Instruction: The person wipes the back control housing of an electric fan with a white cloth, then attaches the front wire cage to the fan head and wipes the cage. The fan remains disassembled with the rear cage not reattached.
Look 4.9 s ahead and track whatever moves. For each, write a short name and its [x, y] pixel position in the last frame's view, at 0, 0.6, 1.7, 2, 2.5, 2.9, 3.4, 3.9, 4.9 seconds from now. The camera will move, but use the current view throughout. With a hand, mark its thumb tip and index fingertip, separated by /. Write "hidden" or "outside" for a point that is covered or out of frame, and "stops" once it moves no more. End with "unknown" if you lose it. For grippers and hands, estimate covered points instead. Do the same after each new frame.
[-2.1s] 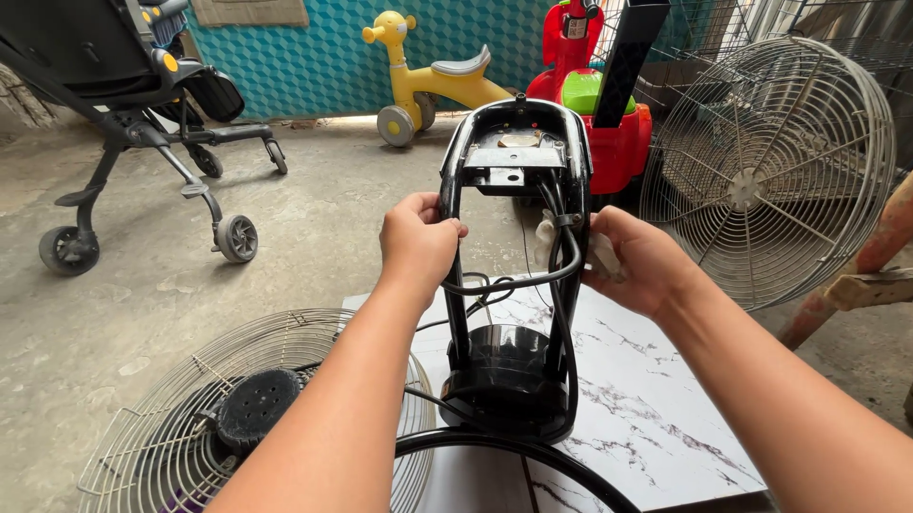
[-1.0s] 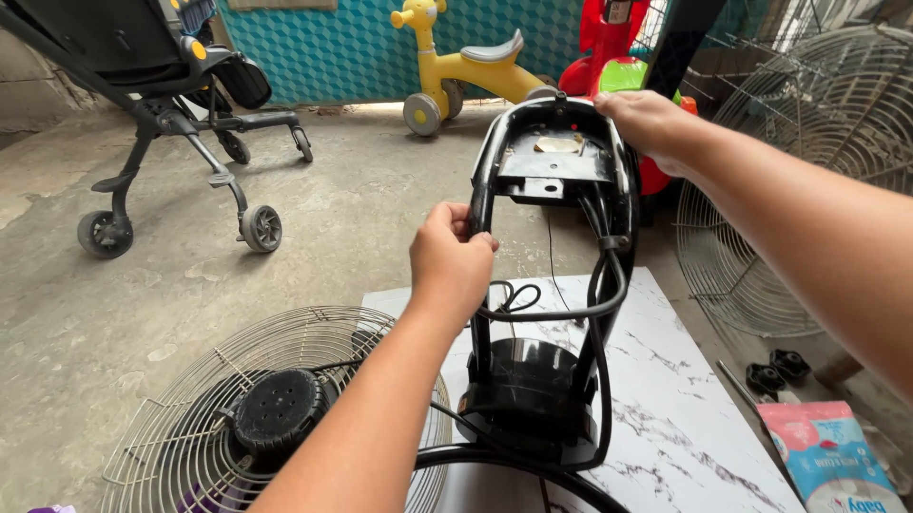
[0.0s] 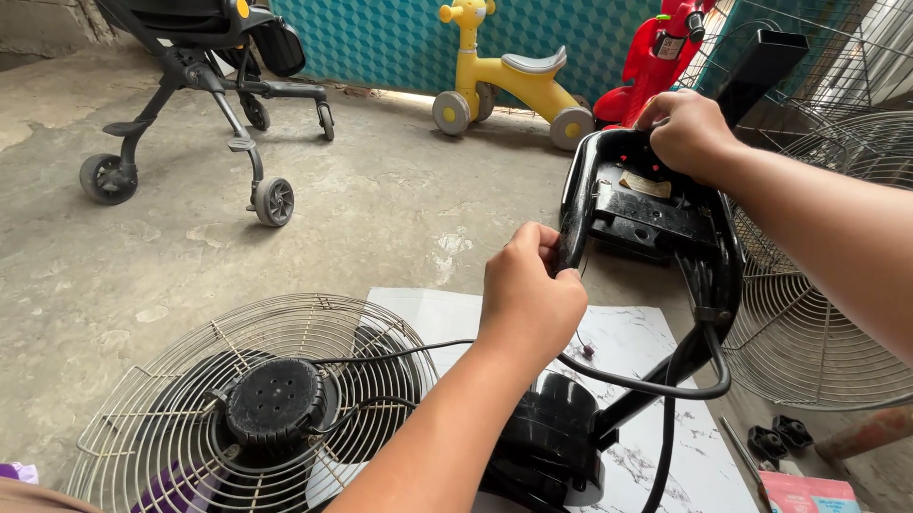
black fan stand with control housing: [616, 321] [619, 326] [591, 372] [581, 363] [577, 356] [564, 354] [558, 350] [572, 351] [612, 380]
fan head with black blades and wire cage: [274, 405] [274, 405] [274, 405] [274, 405] [274, 405] [287, 423] [295, 420] [289, 393] [338, 338]
white wiping cloth: [625, 154] [565, 171] [733, 458] stops
left hand: [567, 273]/[565, 251] [576, 272]/[569, 250] [536, 234]/[545, 236] [529, 220]/[552, 231] [170, 408]/[171, 411] outside [128, 487]/[158, 503] [110, 426]/[114, 438] [212, 216]/[200, 238]
right hand: [663, 138]/[642, 128] [566, 173]/[543, 183] [582, 320]/[594, 297] [537, 273]/[532, 281] [540, 241]/[540, 250] [524, 233]/[528, 243] [513, 233]/[517, 242] [552, 228]/[555, 233] [653, 249]/[672, 244]

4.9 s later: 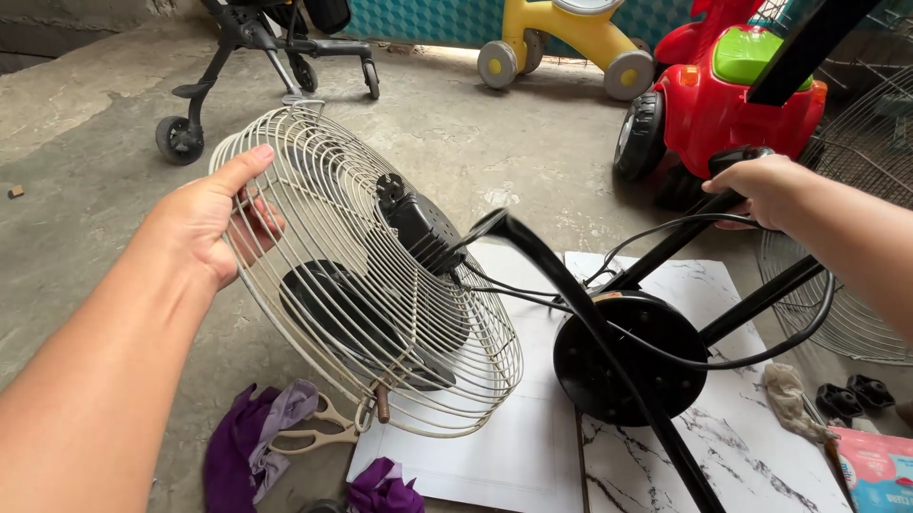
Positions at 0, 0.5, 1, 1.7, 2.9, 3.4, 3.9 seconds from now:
black fan stand with control housing: [663, 321] [665, 327] [675, 329] [725, 337] [722, 355] stops
fan head with black blades and wire cage: [388, 271] [421, 255] [451, 240] [483, 224] [490, 232] [497, 240] [515, 240]
left hand: [266, 148]/[257, 171] [314, 117]/[301, 132] [348, 90]/[335, 106] [442, 47]/[430, 70] [432, 65]/[452, 76] [485, 74]/[463, 91] [549, 84]/[498, 85]
right hand: [712, 184]/[734, 178] [719, 206]/[725, 208] [722, 253]/[729, 217] [727, 124]/[708, 136] [609, 108]/[600, 63] [685, 67]/[671, 73] outside

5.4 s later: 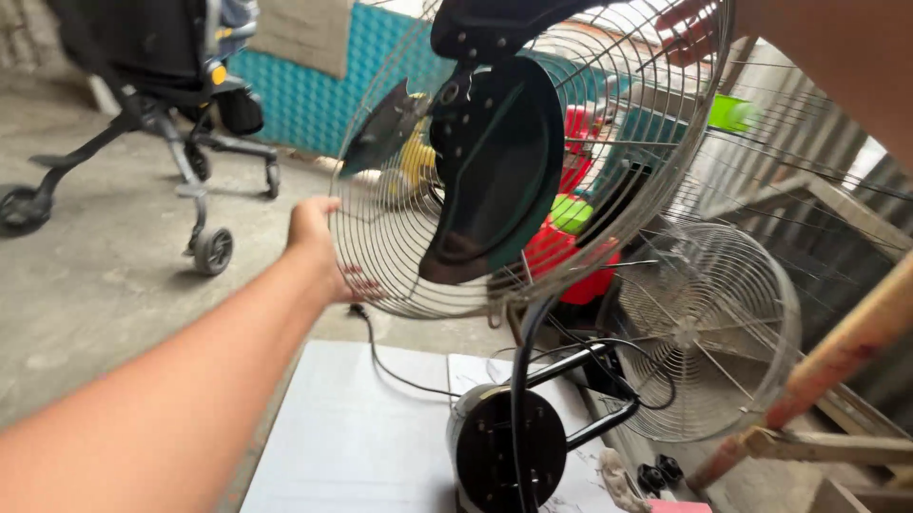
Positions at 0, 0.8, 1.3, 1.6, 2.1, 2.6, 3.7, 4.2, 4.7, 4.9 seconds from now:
black fan stand with control housing: [539, 413] [539, 413] [539, 413] [539, 413] [539, 413] [505, 443] [481, 422] [492, 394] [499, 396] [507, 395]
fan head with black blades and wire cage: [492, 128] [823, 148] [694, 229] [634, 258] [607, 305] [563, 307] [448, 285] [371, 351] [394, 367] [412, 382]
left hand: [338, 201]/[365, 232] [584, 68]/[584, 6] [558, 104]/[607, 43] [547, 120]/[571, 104] [532, 161]/[532, 166] [480, 164]/[473, 169] [402, 158]/[397, 166] [344, 155]/[349, 167] [384, 197]/[404, 195] [422, 214]/[440, 194]
right hand: [707, 22]/[705, 33] outside [743, 378]/[756, 353] [650, 418]/[660, 394] [569, 461]/[561, 447] [526, 449]/[517, 466] [526, 451]/[510, 421] [567, 360]/[538, 369] [587, 305]/[543, 326] [597, 313]/[562, 327]

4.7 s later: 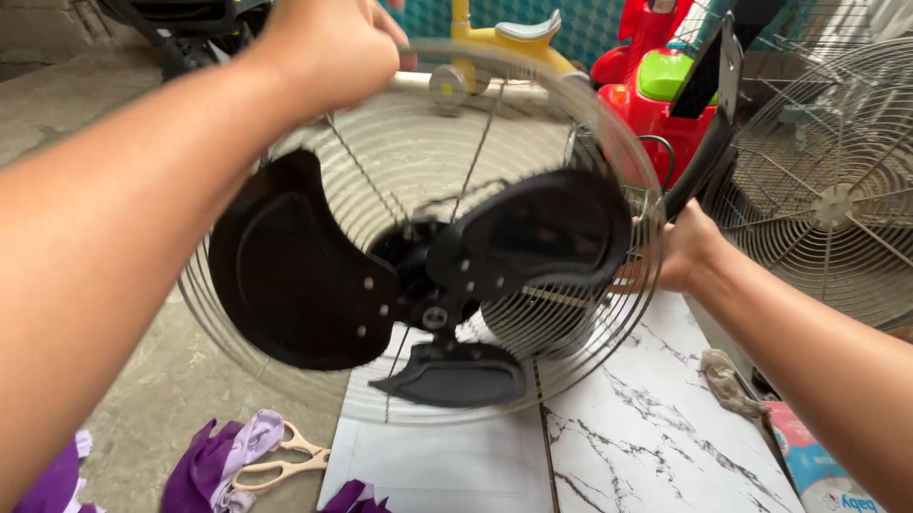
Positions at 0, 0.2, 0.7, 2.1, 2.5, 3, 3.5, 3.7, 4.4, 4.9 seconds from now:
black fan stand with control housing: [559, 299] [572, 297] [568, 261] [592, 214] [621, 210] [651, 219] [638, 214] [636, 208] [623, 209] [597, 213]
fan head with black blades and wire cage: [425, 278] [442, 293] [463, 288] [520, 274] [553, 281] [589, 285] [592, 281] [584, 284] [578, 290] [575, 297]
white wiping cloth: [728, 385] [728, 385] [728, 385] [728, 385] [728, 385] [728, 385] [747, 403] [791, 275] [819, 281] [649, 197]
left hand: [373, 66]/[400, 60] [422, 79]/[440, 43] [444, 95]/[474, 64] [520, 91]/[542, 36] [578, 106]/outside [639, 115]/[693, 34] [626, 104]/[656, 23] [620, 98]/[638, 10] [633, 109]/[622, 1] [651, 149]/[618, 13]
right hand: [675, 178]/[614, 213] [691, 187]/[641, 212] [685, 171]/[669, 135] [649, 154]/[620, 87] [688, 186]/[675, 88] [744, 292]/[739, 300] [753, 393]/[753, 388] [784, 254]/[778, 257] [844, 253]/[834, 253] [633, 210]/[633, 206]

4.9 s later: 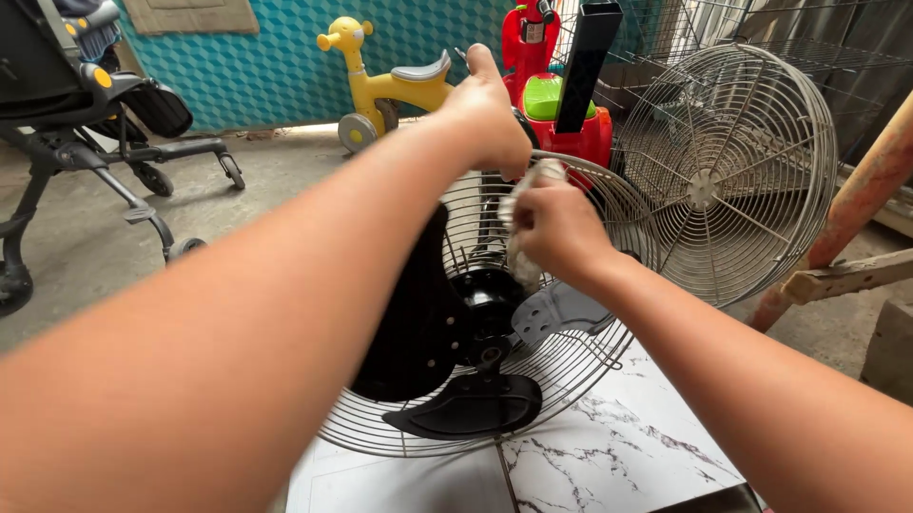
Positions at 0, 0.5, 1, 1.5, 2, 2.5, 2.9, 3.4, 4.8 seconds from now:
black fan stand with control housing: [489, 235] [519, 152] [513, 177] [531, 164] [530, 158] [515, 144] [519, 135] [537, 214] [535, 208]
fan head with black blades and wire cage: [485, 316] [480, 316] [478, 320] [487, 318] [490, 304] [481, 314] [477, 307] [487, 303] [462, 315]
white wiping cloth: [525, 214] [532, 300] [495, 286] [587, 259] [473, 318] [461, 274] [515, 317] [574, 110] [584, 173]
left hand: [517, 172]/[462, 61] [521, 172]/[494, 62] [506, 192]/[494, 73] [513, 187]/[496, 78] [499, 180]/[486, 76] [499, 179]/[473, 79] [501, 179]/[476, 75] [513, 180]/[487, 77] [351, 197]/[350, 192]
right hand: [520, 227]/[519, 223] [513, 275]/[510, 267] [503, 297]/[502, 288] [591, 238]/[591, 238] [460, 367]/[453, 361] [461, 252]/[465, 236] [522, 319]/[513, 305] [548, 190]/[551, 77] [522, 158]/[530, 114]

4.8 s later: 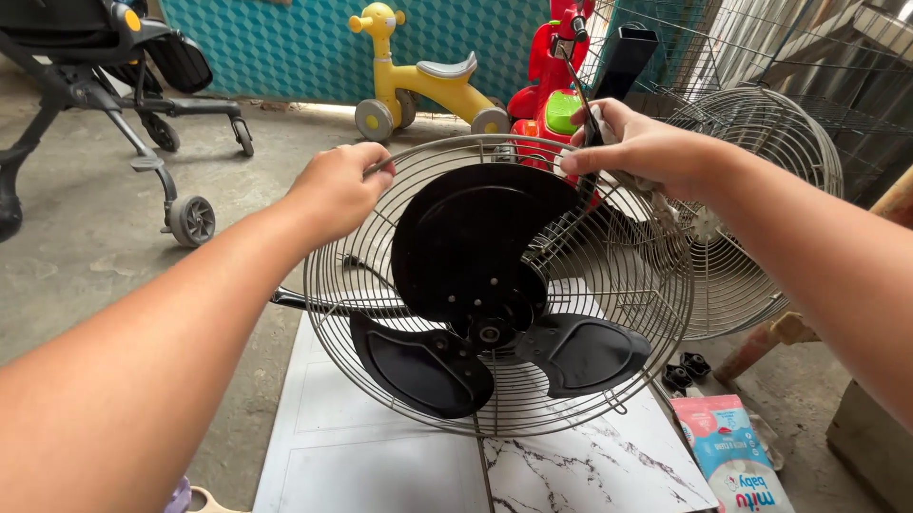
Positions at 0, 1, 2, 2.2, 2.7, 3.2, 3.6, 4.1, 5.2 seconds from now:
black fan stand with control housing: [578, 214] [464, 210] [457, 192] [460, 193] [467, 185] [467, 185] [467, 185] [467, 185] [438, 212]
fan head with black blades and wire cage: [492, 306] [427, 269] [420, 250] [420, 250] [424, 252] [424, 252] [414, 247] [416, 243] [358, 212]
white wiping cloth: [639, 185] [480, 132] [484, 152] [494, 157] [665, 304] [683, 405] stops
white and marble-patterned board: [479, 435] [479, 435] [479, 435] [479, 435] [479, 435] [479, 435] [475, 433] [476, 441] [387, 402]
left hand: [389, 176]/[387, 171] [293, 199]/[296, 180] [305, 194]/[304, 163] [302, 195]/[297, 163] [287, 233]/[274, 211] [307, 298]/[297, 284] [336, 290]/[310, 287] [373, 252]/[333, 260] [329, 224]/[336, 245]
right hand: [566, 165]/[574, 125] [447, 103]/[448, 111] [474, 137]/[477, 139] [497, 128]/[491, 133] [643, 279]/[644, 279] [629, 352]/[638, 342] [624, 368]/[635, 352] [634, 367]/[628, 355] [550, 340]/[541, 329]

